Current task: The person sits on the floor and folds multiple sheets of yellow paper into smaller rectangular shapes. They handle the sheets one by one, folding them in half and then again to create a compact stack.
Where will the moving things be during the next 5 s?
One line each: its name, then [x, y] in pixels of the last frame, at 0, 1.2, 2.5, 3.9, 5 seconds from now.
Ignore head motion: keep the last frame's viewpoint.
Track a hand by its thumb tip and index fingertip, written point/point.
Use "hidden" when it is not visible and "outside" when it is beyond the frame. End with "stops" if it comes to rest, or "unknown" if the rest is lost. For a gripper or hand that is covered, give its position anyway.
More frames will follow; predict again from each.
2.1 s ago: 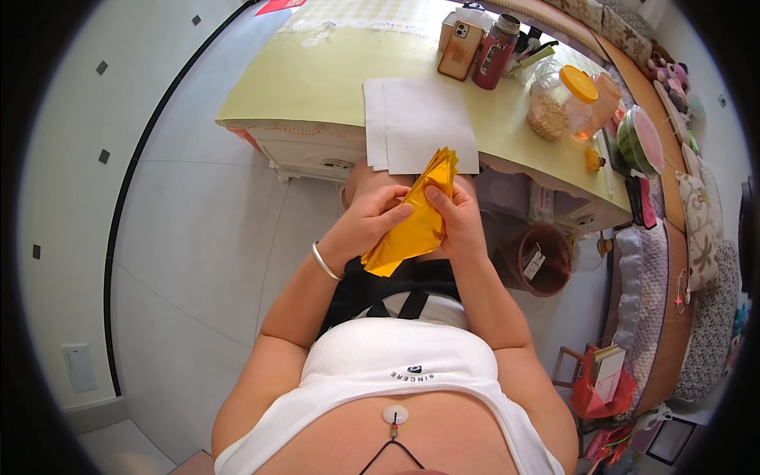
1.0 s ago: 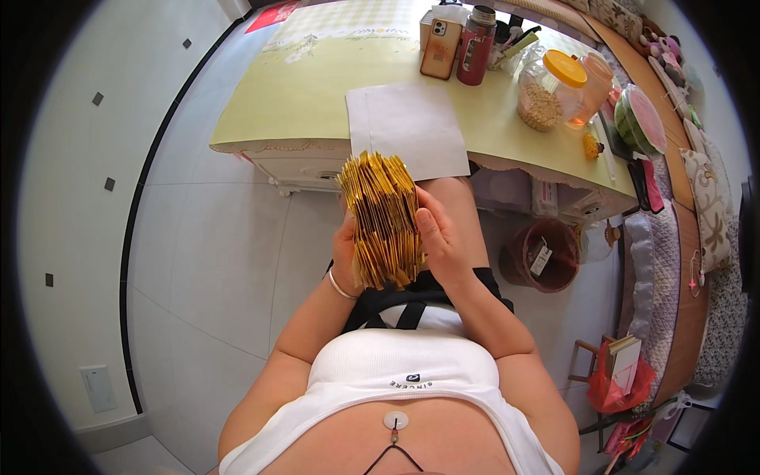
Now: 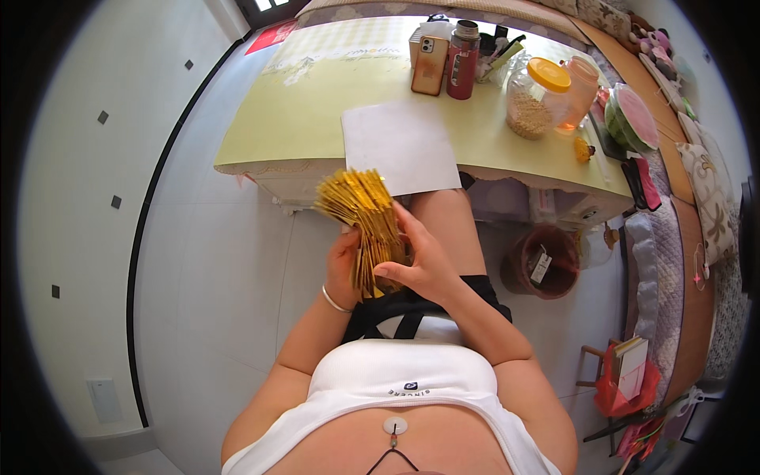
bundle of folded gold papers: [370, 226] [486, 187] [472, 132] [484, 97] [483, 98]
stack of white-backed paper sheets: [398, 146] [400, 152] [382, 138] stops
gold foil sheet with white back: [405, 146] [409, 151] [385, 139] stops
left hand: [352, 227]/[378, 213] [359, 171]/[357, 174] [450, 136]/[451, 141] [462, 117]/[454, 106] [475, 126]/[478, 119]
right hand: [372, 273]/[396, 199] [495, 192]/[494, 177] [477, 136]/[477, 132] [500, 132]/[493, 132] [479, 110]/[478, 119]

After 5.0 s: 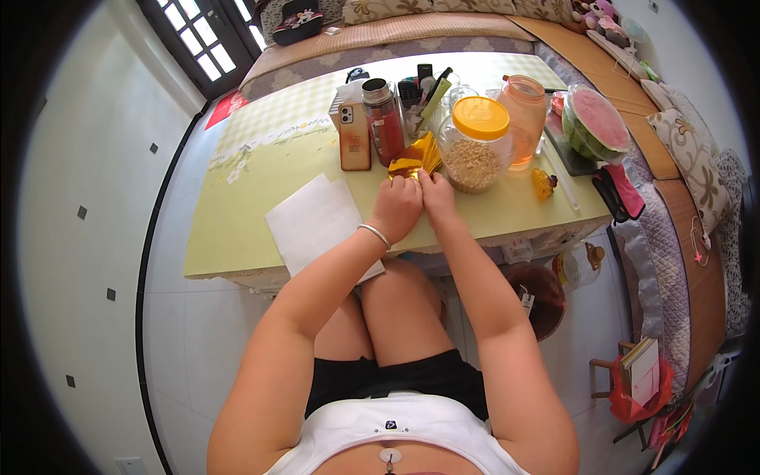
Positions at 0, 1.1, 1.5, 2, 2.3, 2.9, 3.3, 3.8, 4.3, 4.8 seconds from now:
stack of white-backed paper sheets: [321, 229] [321, 229] [324, 239] [326, 241] stops
gold foil sheet with white back: [325, 227] [325, 227] [329, 235] [330, 237] [332, 241] [331, 236] [333, 232] [333, 233] [328, 231] [337, 231]
left hand: [413, 196]/[414, 186] [408, 209]/[396, 177] [331, 286]/[312, 248] [335, 297]/[316, 251] [318, 296]/[301, 255] [303, 270]/[302, 259] [297, 259]/[293, 267] [297, 257]/[293, 262] [328, 286]/[318, 248] [303, 242]/[292, 225]
right hand: [418, 171]/[421, 178] [449, 194]/[448, 196] [385, 238]/[377, 221] [375, 249]/[360, 236] [377, 246]/[367, 241] [365, 244]/[355, 238] [355, 221]/[371, 221] [355, 221]/[370, 223] [331, 277]/[322, 241] [353, 219]/[359, 197]

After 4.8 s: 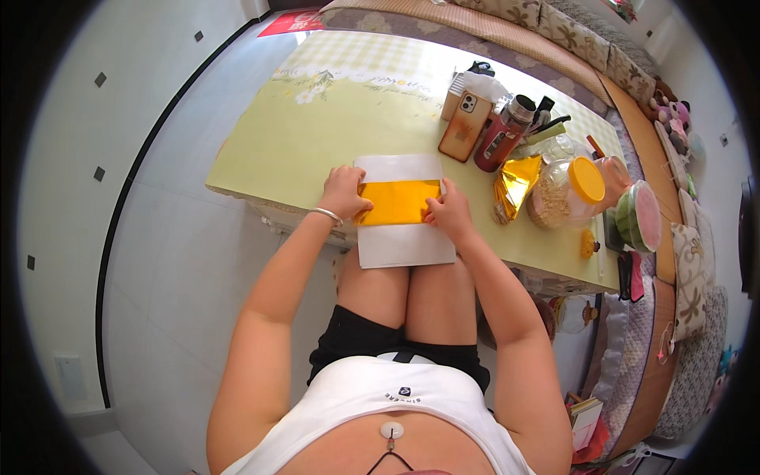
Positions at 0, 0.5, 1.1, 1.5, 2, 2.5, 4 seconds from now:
gold foil sheet with white back: [399, 201] [403, 201] [404, 208] [404, 207] [403, 215] [409, 222] [420, 218]
left hand: [366, 199]/[361, 177] [367, 192]/[365, 188] [364, 197]/[364, 202] [365, 196]/[363, 203] [368, 209]/[357, 216] [371, 221]/[359, 221] [403, 224]/[412, 219]
right hand: [429, 199]/[438, 180] [443, 192]/[448, 182] [441, 203]/[440, 207] [441, 201]/[438, 203] [439, 213]/[442, 220] [446, 226]/[451, 229] [436, 238]/[435, 213]

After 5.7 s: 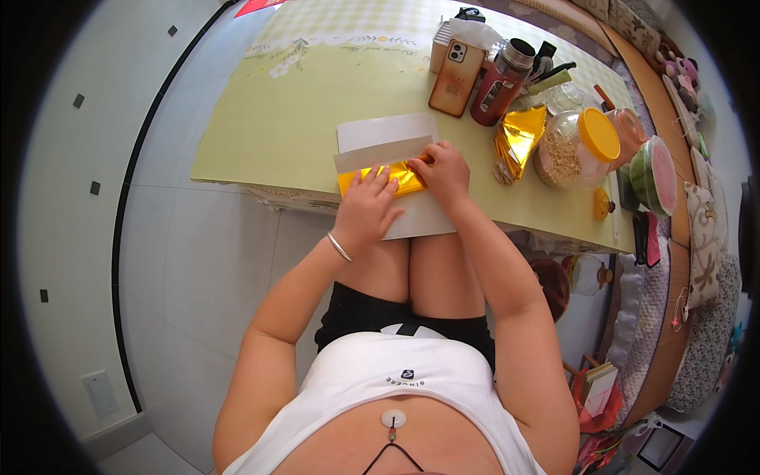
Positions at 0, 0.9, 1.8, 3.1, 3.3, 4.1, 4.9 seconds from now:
left hand: [397, 208]/[389, 172] [379, 226]/[366, 177] [394, 183]/[385, 187] [362, 195]/[374, 184] [378, 195]/[388, 184] [367, 178]/[360, 178] [367, 194]/[373, 184]
right hand: [411, 162]/[423, 163] [428, 200]/[423, 167] [416, 181]/[419, 167] [418, 202]/[410, 188] [416, 187]/[415, 182] [394, 191]/[402, 191] [397, 191]/[389, 169]

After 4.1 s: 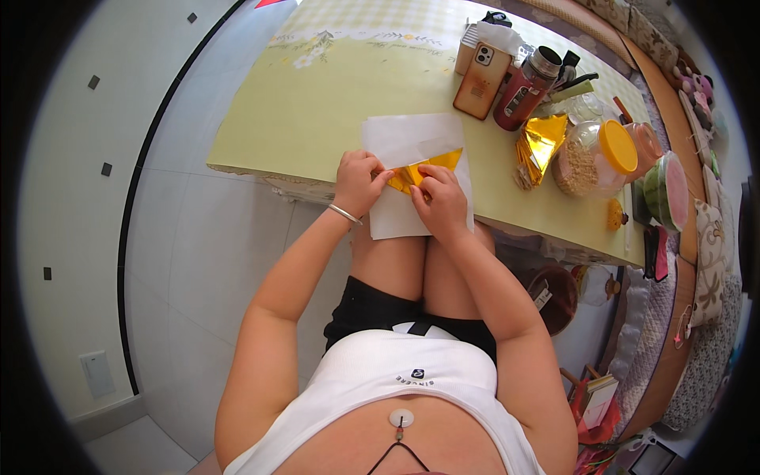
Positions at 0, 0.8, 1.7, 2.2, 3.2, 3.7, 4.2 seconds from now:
gold foil sheet with white back: [417, 172] [417, 173] [424, 178] [419, 164] [422, 161] [420, 185] [461, 188]
left hand: [388, 174]/[380, 174] [387, 190]/[394, 180] [395, 190]/[398, 172] [383, 174]/[386, 166] [369, 167]/[373, 162] [376, 178]/[377, 169] [415, 181]/[412, 179]
right hand: [414, 189]/[423, 189] [417, 189]/[410, 167] [446, 179]/[438, 153] [455, 170]/[448, 151] [466, 169]/[462, 165] [459, 197]/[455, 199] [493, 205]/[490, 207]

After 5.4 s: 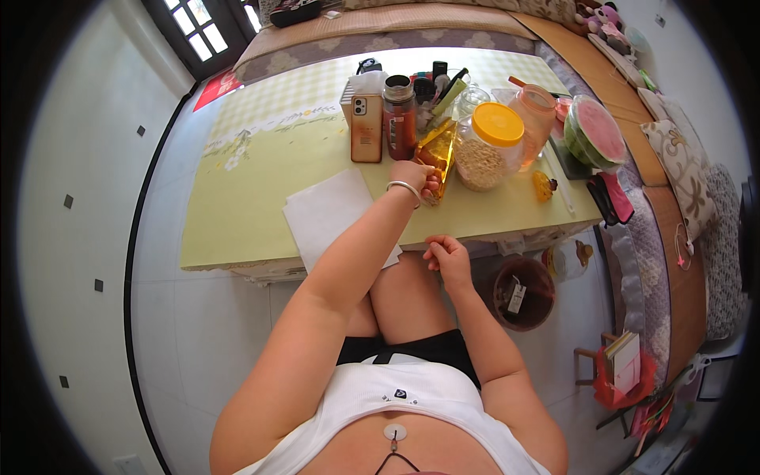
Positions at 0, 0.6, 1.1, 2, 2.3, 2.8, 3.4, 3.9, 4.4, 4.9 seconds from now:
gold foil sheet with white back: [341, 221] [341, 221] [341, 230] [338, 221] [336, 220] [334, 220] [339, 219] [338, 227] [347, 237] [348, 236]
left hand: [433, 166]/[433, 170] [407, 168]/[402, 160] [339, 234]/[335, 223] [310, 249]/[306, 252] [310, 243]/[304, 251] [327, 245]/[326, 228] [308, 227]/[297, 216] [305, 233]/[305, 233] [319, 249]/[309, 255] [330, 251]/[342, 234]
right hand: [433, 241]/[427, 239] [431, 193]/[443, 168] [388, 252]/[375, 223] [375, 220]/[377, 217] [373, 207]/[385, 210] [356, 226]/[355, 208] [369, 206]/[376, 185] [371, 199]/[373, 203] [384, 223]/[393, 223] [371, 231]/[366, 217]

